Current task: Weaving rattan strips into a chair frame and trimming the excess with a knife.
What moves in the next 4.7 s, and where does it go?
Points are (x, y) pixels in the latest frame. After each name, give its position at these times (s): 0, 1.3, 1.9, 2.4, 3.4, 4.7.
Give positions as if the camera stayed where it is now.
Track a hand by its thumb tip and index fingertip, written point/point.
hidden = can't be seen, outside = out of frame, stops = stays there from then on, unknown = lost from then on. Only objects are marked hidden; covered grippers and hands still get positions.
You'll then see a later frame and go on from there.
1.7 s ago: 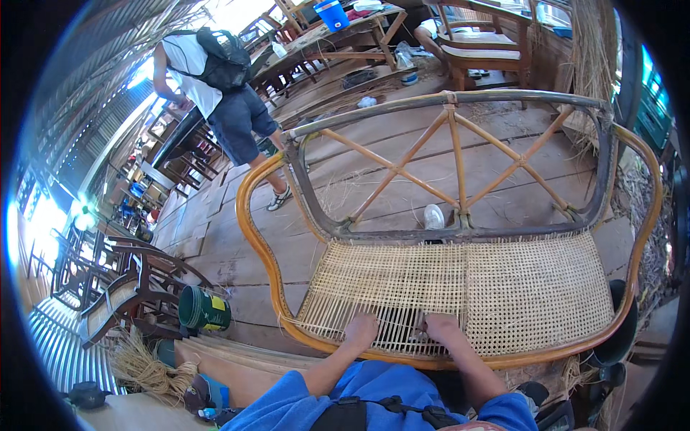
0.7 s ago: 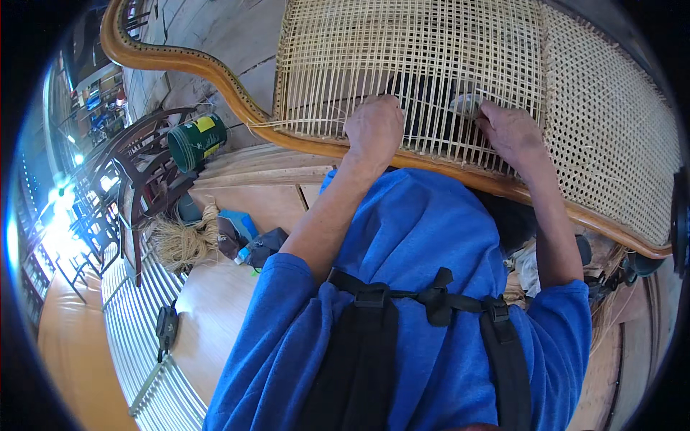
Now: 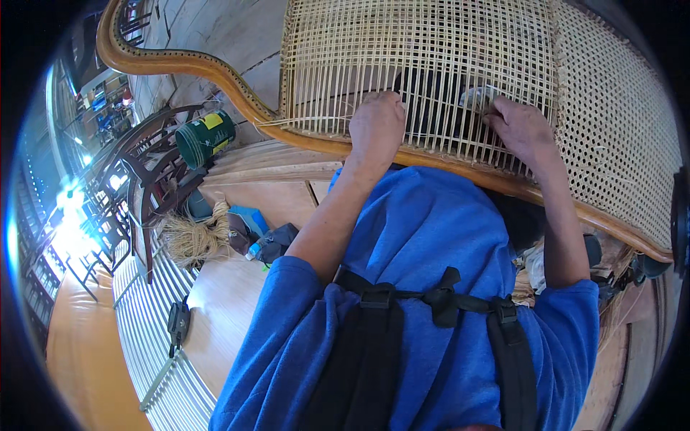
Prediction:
thin rattan strip: (440, 103) (430, 93) (434, 86) (431, 91) (416, 88) (400, 71)
left hand: (399, 102)/(396, 101) (385, 94)/(385, 96) (391, 87)/(385, 100) (389, 87)/(389, 82) (385, 83)/(382, 80) (309, 53)/(316, 53)
right hand: (491, 114)/(500, 111) (479, 110)/(482, 105) (485, 110)/(484, 105) (482, 103)/(483, 98) (456, 104)/(450, 90) (492, 87)/(485, 79)

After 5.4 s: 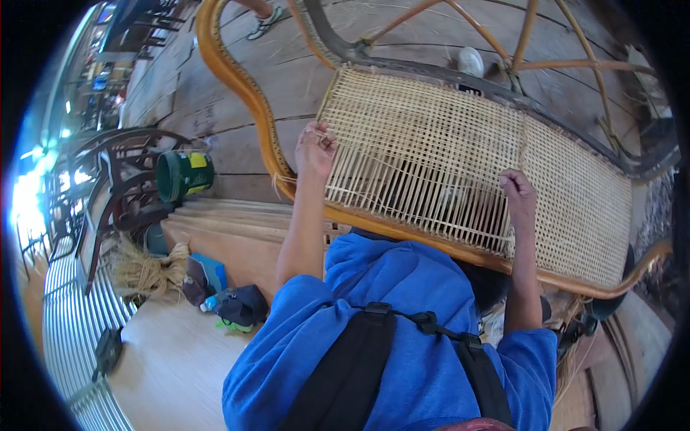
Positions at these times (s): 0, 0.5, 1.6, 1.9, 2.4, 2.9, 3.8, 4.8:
thin rattan strip: (410, 171) (379, 156) (363, 158) (368, 154) (404, 199) (457, 185) (417, 170) (397, 163)
left hand: (311, 129)/(316, 126) (372, 152)/(368, 149) (392, 172)/(387, 172) (389, 161)/(384, 160) (412, 206)/(408, 200) (465, 207)/(461, 184) (417, 177)/(423, 157) (395, 171)/(379, 169)
right hand: (498, 183)/(496, 178) (527, 309)/(522, 308) (484, 314)/(485, 313) (482, 324)/(482, 323) (472, 323)/(474, 321) (474, 327)/(486, 323) (481, 333)/(486, 331) (471, 330)/(476, 329)

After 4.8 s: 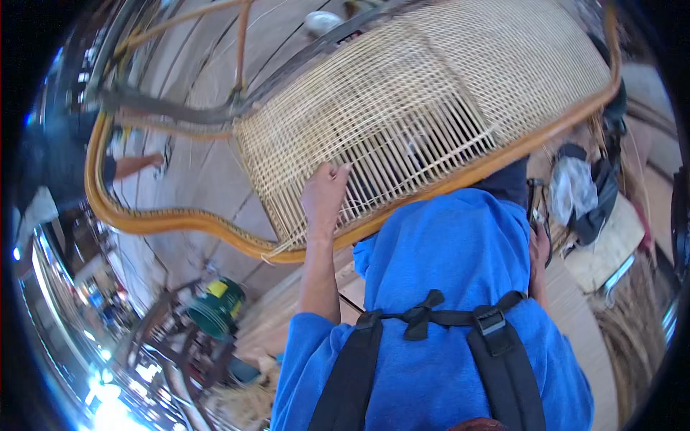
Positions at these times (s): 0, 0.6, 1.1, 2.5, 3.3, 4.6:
thin rattan strip: (343, 159) (353, 161) (351, 165) (375, 138) (387, 132) (350, 160)
dark-handled knife: (536, 219) (439, 163) (403, 156) (394, 143) (405, 134) (383, 127)
left hand: (347, 168)/(335, 178) (348, 161)/(337, 180) (346, 165)/(337, 182) (367, 146)/(371, 136) (376, 133)/(384, 130) (343, 163)/(331, 174)
right hand: (532, 225)/(535, 219) (463, 162)/(461, 158) (417, 145)/(426, 150) (405, 158)/(408, 150) (416, 149)/(417, 141) (403, 137)/(419, 131)

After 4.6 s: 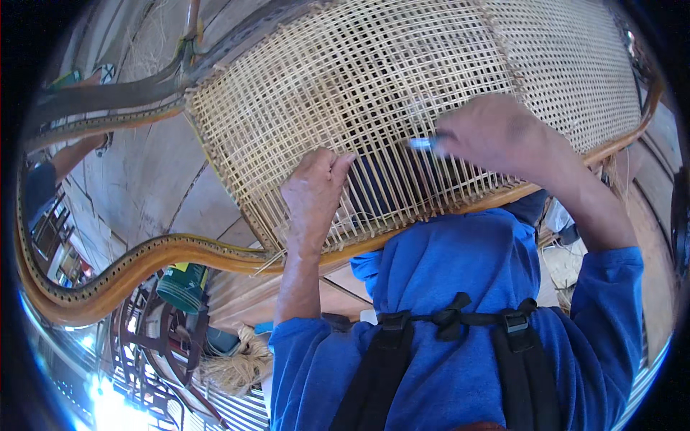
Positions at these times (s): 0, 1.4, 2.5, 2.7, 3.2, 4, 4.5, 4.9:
thin rattan strip: (358, 153) (390, 134) (437, 115) (444, 118) (353, 164) (343, 159) (348, 156) (339, 159)
dark-handled knife: (433, 142) (420, 156) (473, 142) (486, 151) (504, 136) (452, 132) (415, 136) (522, 142)
left hand: (349, 157)/(330, 169) (375, 142)/(387, 130) (420, 115)/(430, 109) (425, 134)/(437, 122) (337, 176)/(322, 162) (335, 162)/(323, 179) (337, 160)/(326, 176) (327, 164)/(317, 181)
right hand: (454, 158)/(470, 150) (426, 175)/(426, 177) (480, 159)/(474, 166) (498, 167)/(494, 153) (519, 130)/(519, 125) (470, 141)/(488, 137) (439, 133)/(451, 126) (536, 130)/(538, 125)

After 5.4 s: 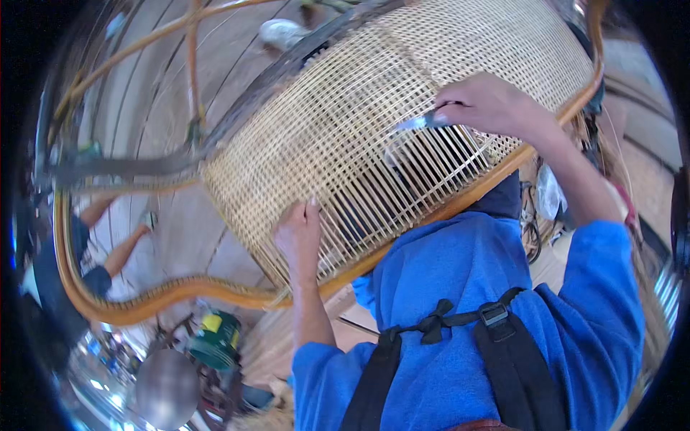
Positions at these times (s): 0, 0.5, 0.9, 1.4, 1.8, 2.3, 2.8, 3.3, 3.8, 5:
thin rattan strip: (321, 197) (277, 247) (292, 239) (281, 234) (296, 195) (328, 189) (352, 192) (350, 192) (350, 201) (339, 207)
dark-handled knife: (425, 122) (486, 211) hidden hidden hidden hidden hidden hidden hidden hidden
left hand: (310, 203)/(306, 218) (276, 255)/(274, 262) (282, 263)/(278, 258) (286, 280)/(279, 277) (311, 234)/(308, 228) (343, 211)/(341, 209) (345, 215)/(344, 218) (341, 219)/(340, 220) (337, 223)/(337, 223) (328, 225)/(324, 226)
right hand: (444, 118)/(453, 114) (502, 212)/(500, 190) (308, 232)/(303, 223) (291, 220)/(296, 215) (319, 189)/(325, 185) (350, 181)/(357, 175) (371, 186)/(377, 180) (367, 188)/(376, 185) (370, 192)/(376, 188) (359, 196)/(362, 191)

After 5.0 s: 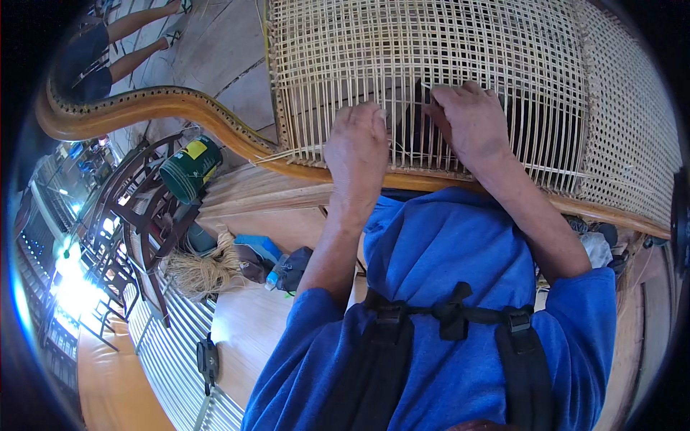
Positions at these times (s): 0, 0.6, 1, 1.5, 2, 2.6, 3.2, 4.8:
left hand: (383, 114)/(379, 112) (381, 109)/(377, 112) (379, 112)/(377, 113) (382, 113)/(378, 109) (381, 108)/(376, 110) (375, 112)/(373, 109) (365, 105)/(364, 97) (363, 111)/(360, 113)
right hand: (438, 109)/(443, 106) (454, 103)/(461, 99) (452, 104)/(459, 101) (446, 99)/(455, 94) (452, 102)/(457, 98) (447, 102)/(454, 98) (441, 100)/(446, 95) (441, 104)/(448, 99)

